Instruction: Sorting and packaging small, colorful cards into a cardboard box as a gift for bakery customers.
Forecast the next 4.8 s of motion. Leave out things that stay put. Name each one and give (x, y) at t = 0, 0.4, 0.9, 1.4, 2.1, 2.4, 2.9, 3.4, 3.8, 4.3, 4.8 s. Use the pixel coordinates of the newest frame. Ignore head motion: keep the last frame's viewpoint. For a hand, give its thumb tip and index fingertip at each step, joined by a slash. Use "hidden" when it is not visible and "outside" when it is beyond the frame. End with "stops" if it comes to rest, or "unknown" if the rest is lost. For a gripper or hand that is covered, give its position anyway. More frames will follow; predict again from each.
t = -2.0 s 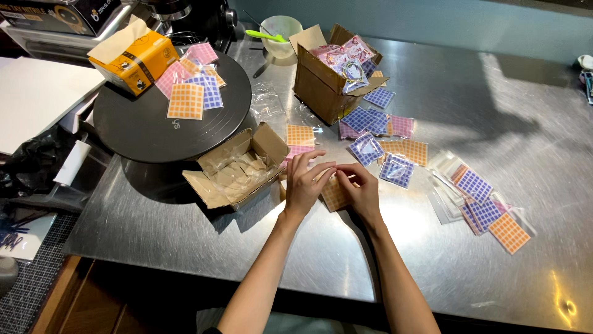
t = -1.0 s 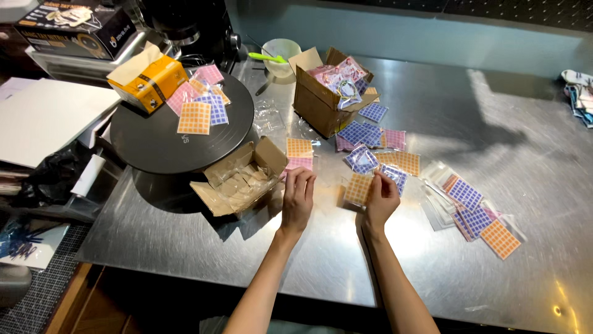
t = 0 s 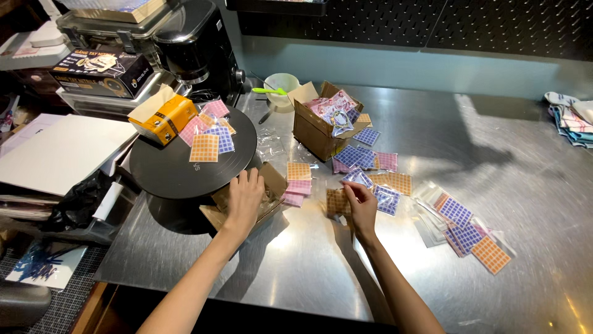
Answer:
orange checkered card in clear sleeve: (338, 201) (333, 199) (330, 205) (328, 201) (328, 224) (360, 181) stops
orange checkered card in clear sleeve: (298, 172) (298, 172) (298, 172) (298, 172) (298, 172) (297, 168) (324, 185) (326, 213) (327, 216) (353, 206) (349, 204)
left hand: (250, 194)/(254, 192) (331, 178)/(299, 153) (329, 190)/(331, 182) (316, 179)/(324, 179) (330, 215)/(324, 197) (308, 187)/(311, 166) (339, 209)/(333, 192) (331, 200)/(331, 197) (325, 197)/(331, 196) (259, 198)/(257, 184) (250, 203)/(255, 190)
right hand: (343, 185)/(343, 180) (342, 182)/(343, 176) (342, 189)/(345, 178) (342, 193)/(340, 191) (337, 217)/(338, 208) (369, 182)/(380, 180) (334, 187)/(335, 180) (326, 205)/(322, 201) (330, 210)/(321, 205) (357, 194)/(351, 187) (353, 191)/(348, 185)

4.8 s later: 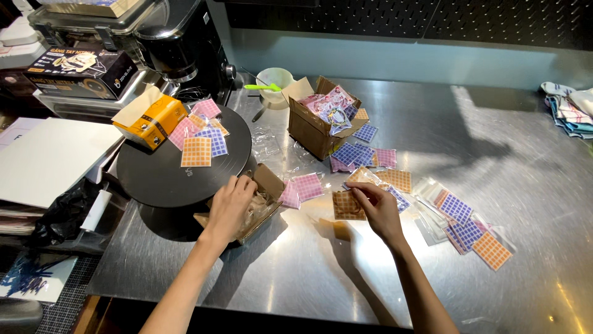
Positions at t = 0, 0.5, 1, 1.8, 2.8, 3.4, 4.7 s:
orange checkered card in clear sleeve: (348, 205) (342, 208) (340, 208) (333, 209) (325, 208) (322, 219) (378, 197)
pink checkered card in clear sleeve: (307, 186) (307, 186) (307, 186) (307, 186) (307, 186) (307, 186) (326, 188)
left hand: (245, 206)/(251, 192) (243, 208)/(242, 202) (244, 224)/(247, 185) (332, 194)/(331, 186) (307, 183)/(319, 182) (328, 205)/(319, 188) (321, 183)/(320, 180)
right hand: (353, 191)/(347, 185) (348, 192)/(343, 185) (345, 192)/(340, 186) (340, 191)/(338, 186) (339, 197)/(338, 192) (331, 207)/(337, 188) (337, 195)/(348, 185)

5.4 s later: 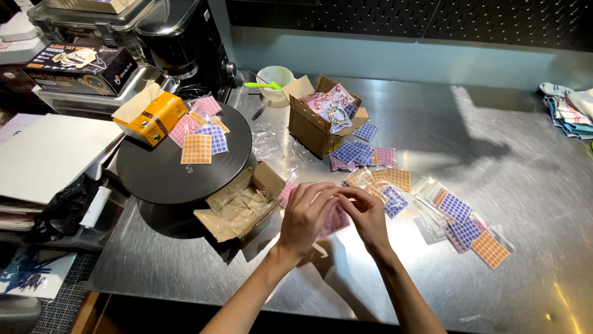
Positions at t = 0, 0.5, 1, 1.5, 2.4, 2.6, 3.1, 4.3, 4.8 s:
pink checkered card in clear sleeve: (333, 219) (328, 207) (334, 214) (352, 209) (347, 205) (345, 213) (342, 215) stops
left hand: (336, 200)/(340, 190) (328, 199)/(330, 193) (325, 191)/(330, 189) (257, 185)/(259, 182) (254, 205)/(247, 191) (233, 195)/(238, 180) (240, 209)/(247, 198) (250, 214)/(251, 209) (326, 211)/(289, 176)
right hand: (334, 195)/(332, 188) (335, 202)/(330, 197) (334, 200)/(330, 195) (359, 190)/(356, 184) (351, 191)/(348, 184) (350, 191)/(347, 183) (346, 192)/(343, 186) stops

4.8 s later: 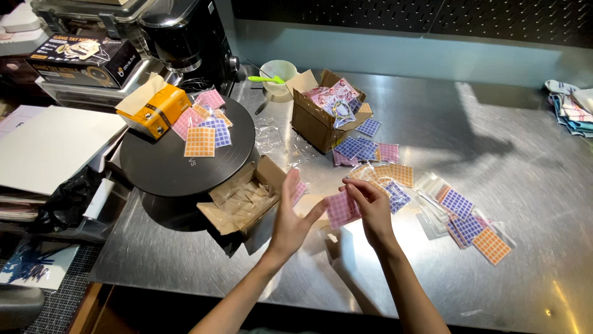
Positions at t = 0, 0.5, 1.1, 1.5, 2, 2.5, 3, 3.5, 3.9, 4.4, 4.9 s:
pink checkered card in clear sleeve: (342, 209) (333, 210) (333, 211) (333, 213) (327, 214) (326, 214) (365, 181) (349, 191) stops
pink checkered card in clear sleeve: (299, 191) (299, 191) (299, 191) (299, 191) (299, 191) (299, 191) (295, 188) (328, 210) (328, 219) (320, 224) (343, 210)
left hand: (330, 205)/(293, 169) (330, 190)/(331, 182) (334, 194)/(329, 185) (334, 201)/(329, 186) (333, 205)/(328, 185) (325, 193)/(331, 189) (305, 206)/(302, 179) (333, 220)/(330, 197) (327, 208)/(331, 207) (313, 210)/(316, 210) (252, 184)/(251, 184)
right hand: (346, 186)/(343, 179) (345, 192)/(345, 179) (346, 199)/(344, 198) (344, 201)/(340, 198) (338, 200)/(344, 183) (339, 206)/(345, 191) (374, 185)/(388, 176) (333, 196)/(330, 192) (328, 211)/(324, 203) (325, 222)/(316, 217) (351, 200)/(347, 193)

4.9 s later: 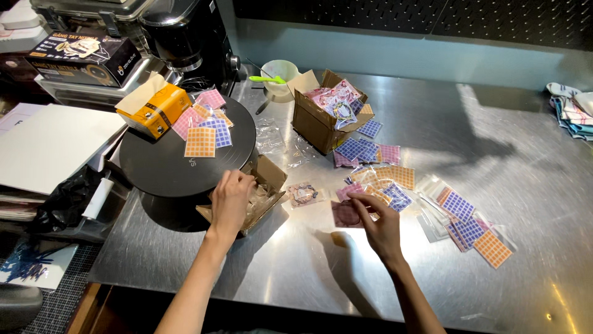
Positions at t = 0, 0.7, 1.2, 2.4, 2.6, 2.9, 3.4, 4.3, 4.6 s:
pink checkered card in clear sleeve: (347, 214) (347, 213) (343, 213) (340, 212) (339, 212) (338, 212) (336, 214) (284, 248) (287, 245)
left hand: (253, 184)/(251, 184) (254, 202)/(256, 192) (261, 207)/(255, 173) (252, 181)/(246, 173) (234, 177)/(250, 177) (232, 194)/(249, 196) (227, 206)/(248, 203) (219, 208)/(248, 207) (203, 204)/(237, 200)
right hand: (353, 202)/(349, 194) (351, 199)/(348, 191) (351, 196)/(345, 189) (347, 195)/(342, 189) (347, 195)/(342, 189) (346, 195)/(341, 189) (345, 196)/(339, 190) (269, 232)/(258, 214) (278, 227)/(264, 202)

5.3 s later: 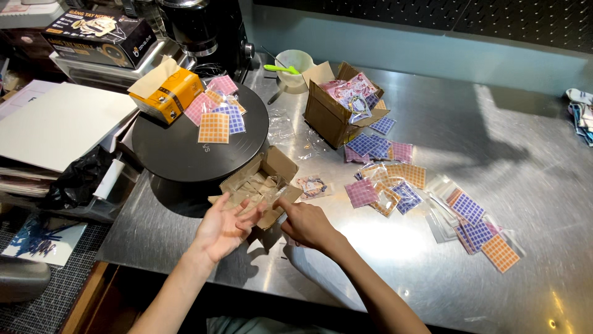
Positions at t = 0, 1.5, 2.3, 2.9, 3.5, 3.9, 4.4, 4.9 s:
pink checkered card in clear sleeve: (296, 241) (345, 204) (333, 214) (376, 175) (378, 180) stops
orange checkered card with cartoon sticker in clear sleeve: (312, 187) (312, 187) (312, 187) (318, 187) (333, 216) (334, 222) (334, 218) (344, 199)
left hand: (230, 192)/(247, 203) (332, 184)/(338, 177) (336, 209)/(329, 189) (326, 198)/(323, 182) (313, 204)/(321, 200) (317, 206)/(306, 182) (329, 204)/(332, 204) (275, 166)/(279, 165)
right hand: (287, 224)/(278, 208) (355, 189)/(353, 179) (353, 204)/(353, 182) (377, 180)/(402, 168) (347, 199)/(341, 199) (338, 203)/(334, 199) (334, 211)/(328, 206) (348, 201)/(341, 192)

